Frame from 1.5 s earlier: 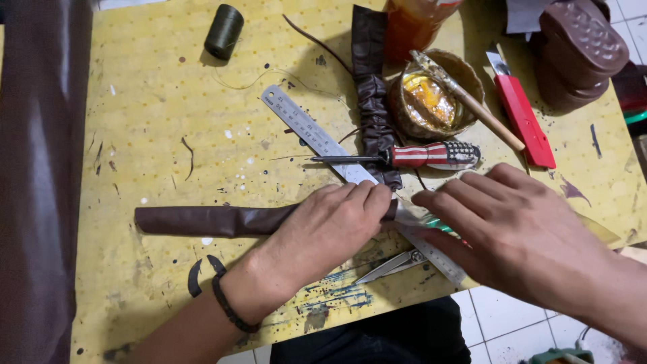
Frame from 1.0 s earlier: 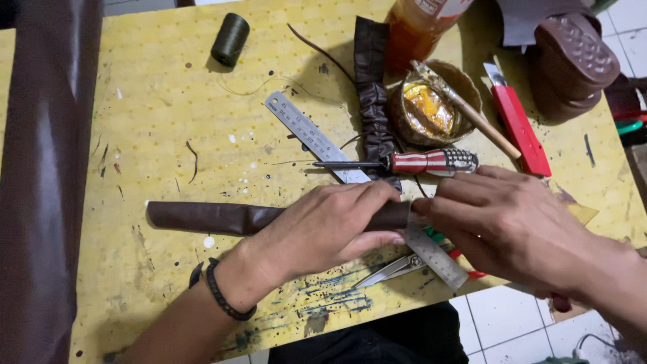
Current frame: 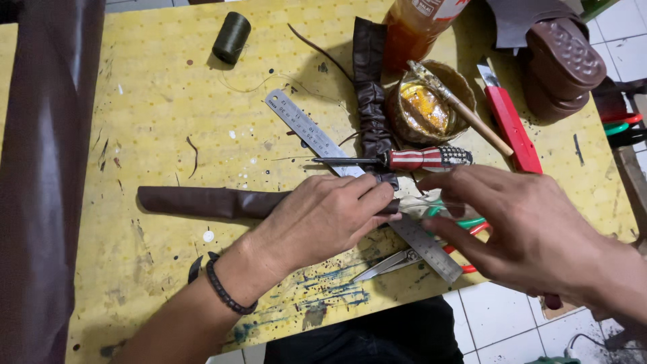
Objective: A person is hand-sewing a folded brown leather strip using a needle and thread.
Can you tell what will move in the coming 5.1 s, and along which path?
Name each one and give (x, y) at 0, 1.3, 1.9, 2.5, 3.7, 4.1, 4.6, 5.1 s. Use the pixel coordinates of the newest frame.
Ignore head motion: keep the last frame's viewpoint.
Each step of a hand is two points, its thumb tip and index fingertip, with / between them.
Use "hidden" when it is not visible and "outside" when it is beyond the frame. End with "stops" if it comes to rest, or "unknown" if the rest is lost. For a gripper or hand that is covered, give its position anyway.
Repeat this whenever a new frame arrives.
folded brown leather strip: (269, 204) (260, 213) (262, 185) (274, 195) (269, 208) (267, 214) (273, 214) (282, 205)
left hand: (395, 217)/(374, 206) (404, 221)/(384, 217) (367, 212)/(372, 172) (391, 216)/(376, 196) (397, 221)/(375, 204) (392, 226)/(374, 206) (396, 218)/(379, 207) (405, 216)/(385, 193)
right hand: (430, 224)/(421, 187) (425, 221)/(422, 211) (433, 194)/(423, 195) (423, 204)/(412, 191) (411, 224)/(418, 215) (419, 220)/(424, 211) (423, 218)/(430, 205) (431, 218)/(431, 189)

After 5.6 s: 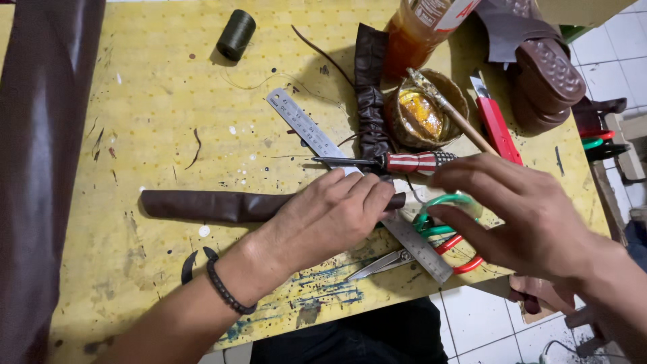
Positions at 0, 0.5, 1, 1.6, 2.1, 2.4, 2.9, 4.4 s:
folded brown leather strip: (273, 207) (270, 214) (269, 217) (270, 219) (299, 211) (275, 221) (268, 224) (254, 266)
left hand: (382, 193)/(377, 200) (373, 193)/(376, 197) (372, 195)/(371, 208) (372, 197)/(378, 201) (367, 193)/(373, 195) (395, 212)/(401, 182) (357, 208)/(373, 208) (362, 235)/(343, 223)
right hand: (432, 217)/(433, 188) (403, 207)/(406, 200) (405, 216)/(407, 205) (401, 216)/(399, 208) (439, 213)/(436, 199) (412, 223)/(403, 213) (399, 220)/(393, 211) (380, 210)/(374, 203)

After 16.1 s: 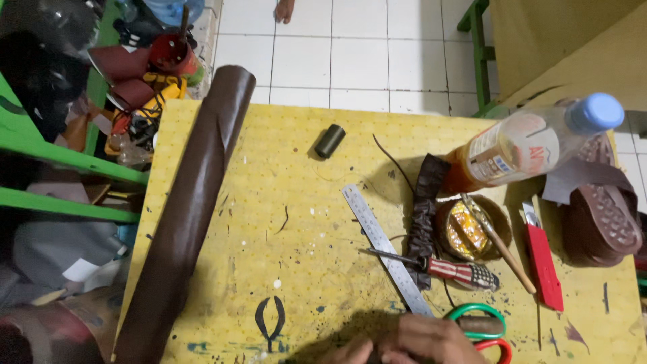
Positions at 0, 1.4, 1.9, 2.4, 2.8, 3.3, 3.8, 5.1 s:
folded brown leather strip: (374, 357) (370, 333) (377, 339) (380, 357) (373, 341) (380, 340) (370, 340) (351, 349)
left hand: (380, 357)/(372, 357) (356, 287)/(348, 274) (352, 304)/(348, 272) (363, 323)/(360, 307) (358, 314)/(355, 305) (368, 313)/(364, 304) (354, 306)/(356, 309) (337, 335)/(353, 338)
right hand: (383, 359)/(388, 355) (354, 333)/(352, 327) (369, 344)/outside (367, 337)/(363, 316) (363, 328)/(357, 312) (370, 321)/(368, 309) (366, 324)/(362, 313) (348, 354)/(356, 338)

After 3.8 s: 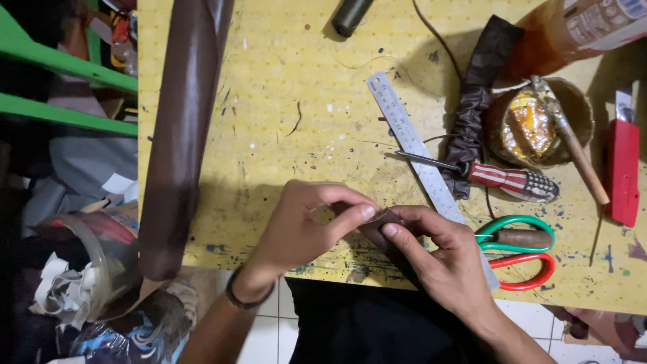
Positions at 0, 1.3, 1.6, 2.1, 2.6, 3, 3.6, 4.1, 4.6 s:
folded brown leather strip: (392, 246) (370, 254) (378, 257) (384, 256) (387, 264) (389, 267) (401, 276) (427, 263) (431, 257)
left hand: (375, 208)/(377, 212) (354, 239)/(372, 244) (367, 255)/(376, 249) (370, 250)/(381, 245) (368, 253)/(383, 253) (368, 264)/(385, 258) (360, 269)/(393, 270) (393, 239)/(391, 226) (373, 204)/(373, 192)
right hand: (388, 230)/(385, 219) (367, 259)/(376, 244) (373, 265)/(368, 258) (379, 265)/(379, 261) (379, 275)/(378, 265) (384, 277)/(389, 273) (393, 286)/(402, 279) (409, 272)/(426, 292) (425, 271)/(420, 283)

